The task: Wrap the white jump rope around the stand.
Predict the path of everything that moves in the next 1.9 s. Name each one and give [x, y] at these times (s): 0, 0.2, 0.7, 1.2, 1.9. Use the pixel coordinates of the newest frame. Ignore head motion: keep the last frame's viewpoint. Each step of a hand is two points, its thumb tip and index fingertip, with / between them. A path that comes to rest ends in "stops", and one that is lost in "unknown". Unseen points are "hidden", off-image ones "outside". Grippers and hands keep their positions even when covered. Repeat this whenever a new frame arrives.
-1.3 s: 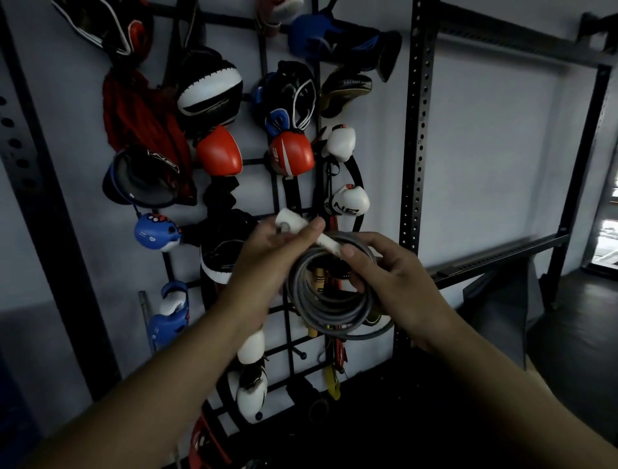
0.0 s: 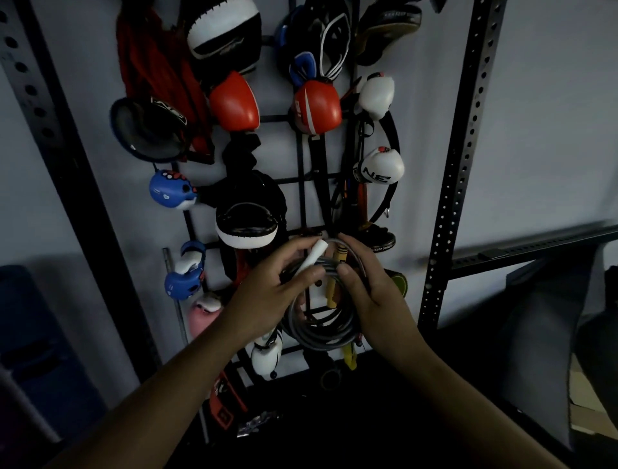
coiled jump rope with white handles: [325, 295] [335, 288] [329, 270] [322, 280] [312, 284]
left hand: [320, 266]/[322, 238] [328, 255]/[330, 238] [324, 253]/[319, 249] [319, 266]/[316, 267] [307, 273]/[305, 273]
right hand: [342, 267]/[340, 235] [348, 259]/[344, 237] [336, 251]/[331, 249] [327, 267]/[324, 267] [315, 273]/[314, 273]

